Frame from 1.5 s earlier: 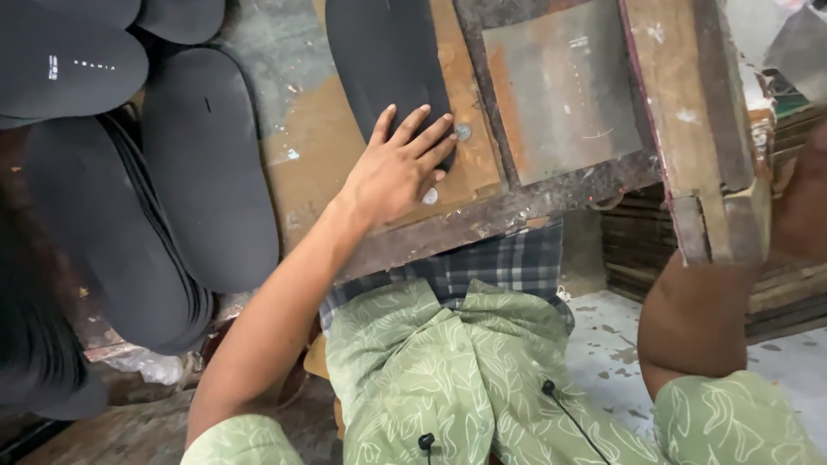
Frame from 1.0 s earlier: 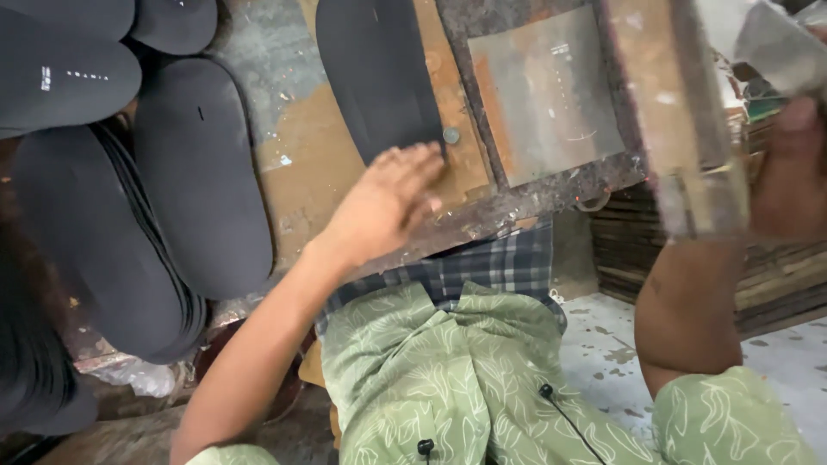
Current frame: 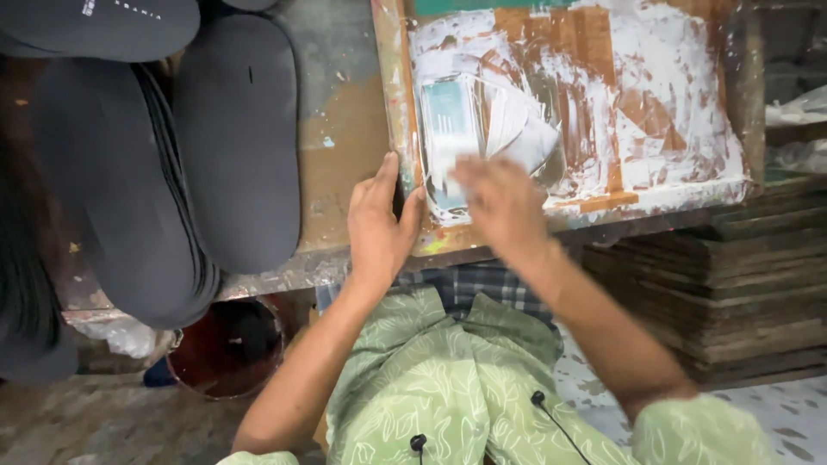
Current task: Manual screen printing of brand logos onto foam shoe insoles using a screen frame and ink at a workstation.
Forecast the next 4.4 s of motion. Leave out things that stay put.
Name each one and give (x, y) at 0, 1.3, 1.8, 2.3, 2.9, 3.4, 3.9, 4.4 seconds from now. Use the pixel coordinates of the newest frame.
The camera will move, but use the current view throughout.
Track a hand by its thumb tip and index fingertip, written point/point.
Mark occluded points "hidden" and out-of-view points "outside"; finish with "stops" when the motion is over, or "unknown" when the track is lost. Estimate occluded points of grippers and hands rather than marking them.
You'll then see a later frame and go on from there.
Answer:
wooden screen printing frame: (569, 103) hidden hidden hidden (709, 168) (699, 156) (568, 111) (570, 98)
ink-covered squeegee: (463, 174) hidden hidden hidden (807, 144) (791, 132) (491, 204) (458, 167)
black foam insole: (236, 142) (251, 127) (406, 103) (441, 84) (439, 81) (443, 84) hidden hidden
left hand: (421, 194)/(390, 154) (305, 155)/(268, 152) (477, 164)/(470, 119) (488, 166)/(497, 128) (479, 191)/(493, 154) (479, 219)/(482, 168) (420, 183)/(385, 151) (423, 193)/(392, 151)

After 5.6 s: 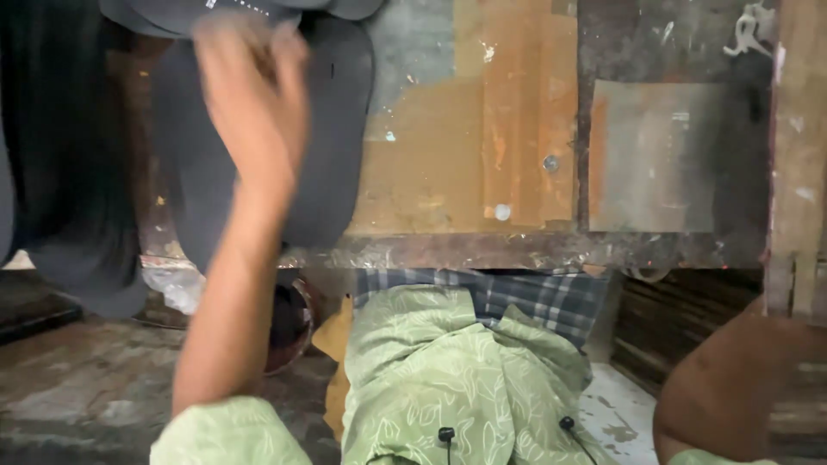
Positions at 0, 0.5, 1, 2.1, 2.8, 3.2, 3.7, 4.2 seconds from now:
wooden screen printing frame: hidden (786, 177) (764, 203) (782, 204) (768, 201) (769, 203) (769, 203) (787, 209)
black foam insole: (220, 10) outside stops
black foam insole: (323, 136) (428, 114) (508, 92) (507, 85) (512, 86) (512, 83) (506, 85) (518, 82)
left hand: (320, 61)/(287, 61) (488, 202)/(484, 166) (542, 185)/(552, 145) (528, 189)/(544, 157) (523, 202)/(545, 163) (529, 204)/(550, 169) (509, 196)/(546, 106) (525, 201)/(549, 143)

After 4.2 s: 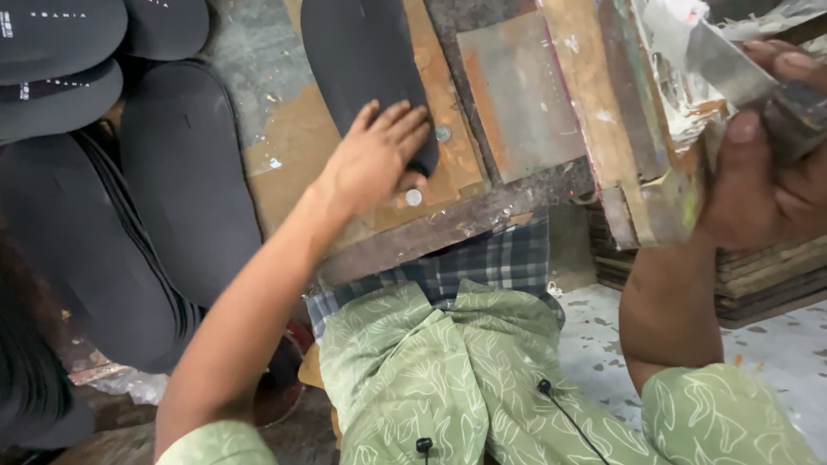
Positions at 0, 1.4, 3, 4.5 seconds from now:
wooden screen printing frame: (627, 116) (486, 74) (629, 59) (594, 113)
ink-covered squeegee: (726, 65) (389, 133) outside (682, 68)
black foam insole: (366, 71) hidden outside outside
black foam insole: (190, 181) (190, 181) (184, 167) (360, 79)
left hand: (422, 184)/(421, 120) (365, 201)/(323, 167) (250, 202)/(242, 202) (418, 180)/(426, 139)
right hand: (747, 118)/(786, 74) (397, 138)/(375, 128) (732, 115)/(719, 101) (702, 114)/(733, 70)

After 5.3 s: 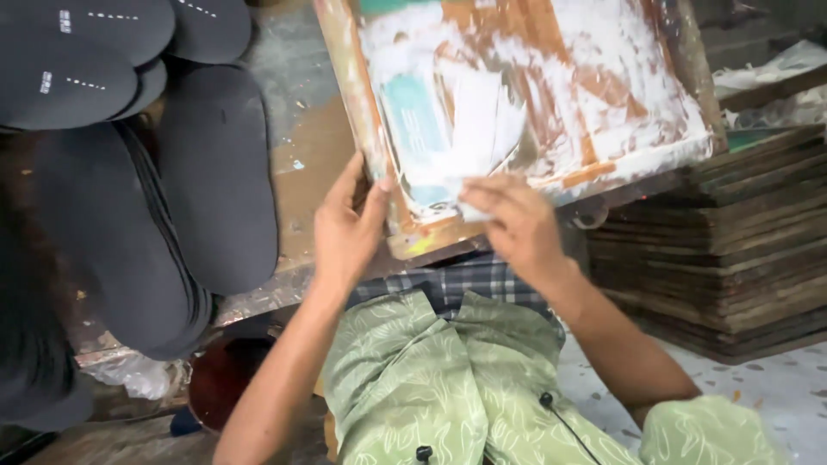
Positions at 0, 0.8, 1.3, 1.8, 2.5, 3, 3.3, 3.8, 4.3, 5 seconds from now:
wooden screen printing frame: (523, 97) (516, 95) (600, 96) (624, 87) (639, 114) (640, 119) (632, 119) (639, 122) (644, 137) (636, 126)
ink-covered squeegee: (476, 204) (437, 206) (654, 120) (718, 109) (724, 93) (722, 93) (723, 94) (730, 93) (736, 94) (723, 100)
black foam insole: (217, 178) (217, 178) (217, 178) (217, 178) (347, 129) (404, 76) (401, 79) stops
left hand: (387, 181)/(366, 152) (391, 201)/(365, 165) (365, 96)/(348, 99) unknown
right hand: (494, 202)/(467, 188) (457, 219)/(432, 199) (679, 175)/(699, 141) (747, 163)/(783, 123) (753, 146)/(772, 110) (756, 144)/(786, 111) (748, 146)/(782, 107) (758, 146)/(788, 108) (756, 149)/(786, 108) (744, 142)/(779, 104)

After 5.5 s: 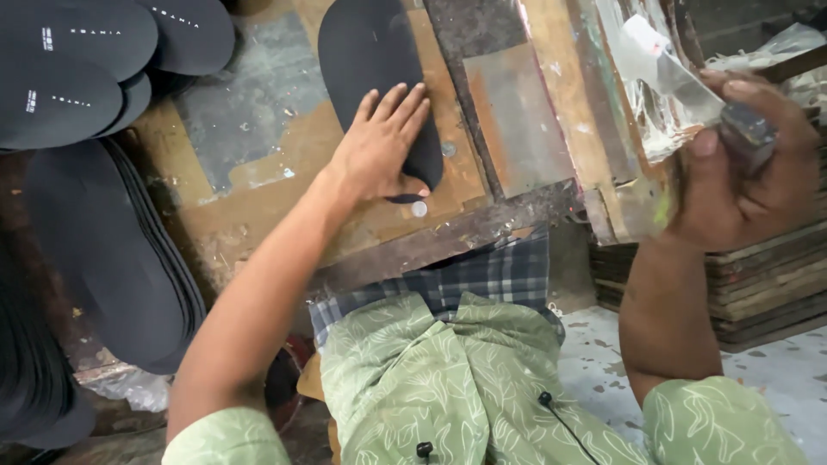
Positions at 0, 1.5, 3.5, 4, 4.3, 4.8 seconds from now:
wooden screen printing frame: (607, 110) (496, 99) hidden hidden hidden (625, 135)
ink-covered squeegee: (685, 84) (412, 152) hidden hidden hidden (694, 93)
black foam insole: (106, 254) (106, 254) (134, 271) (140, 256) (354, 124) (374, 106)
left hand: (421, 193)/(425, 102) (370, 193)/(339, 168) (213, 236)/(205, 220) (192, 277)/(162, 263) (396, 172)/(373, 136) (478, 152)/(435, 107)
right hand: (713, 133)/(747, 93) (424, 161)/(403, 146) unknown

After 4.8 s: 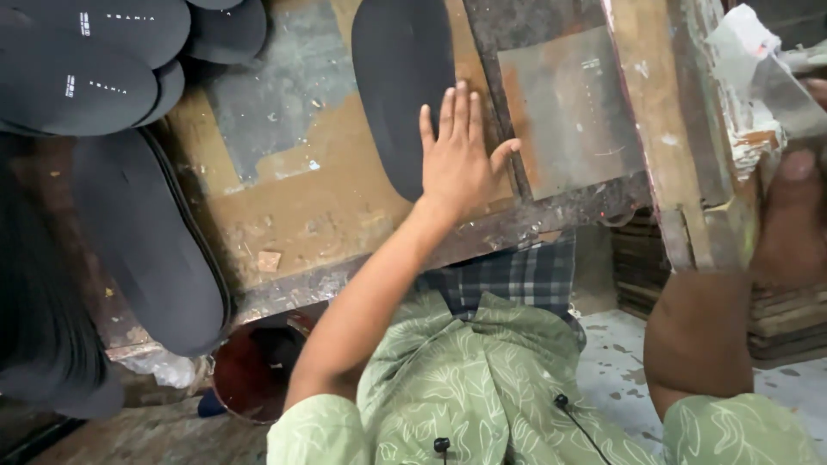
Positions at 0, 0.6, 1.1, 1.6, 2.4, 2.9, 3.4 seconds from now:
wooden screen printing frame: (685, 129) (672, 132) (681, 118) (675, 119) (688, 126) (539, 97) (533, 86)
ink-covered squeegee: (773, 84) (775, 87) (778, 82) (774, 90) (789, 90) (476, 215) (435, 152)
left hand: (512, 142)/(469, 92) (461, 182)/(468, 140) (457, 191)/(465, 149) (449, 195)/(455, 105) (458, 196)/(456, 90) (389, 182)/(369, 157) (399, 200)/(371, 166)
right hand: (805, 152)/(791, 104) (791, 143)/outside (794, 132)/outside (795, 134)/outside (810, 144)/outside (501, 211)/(470, 199) (440, 168)/(420, 150)

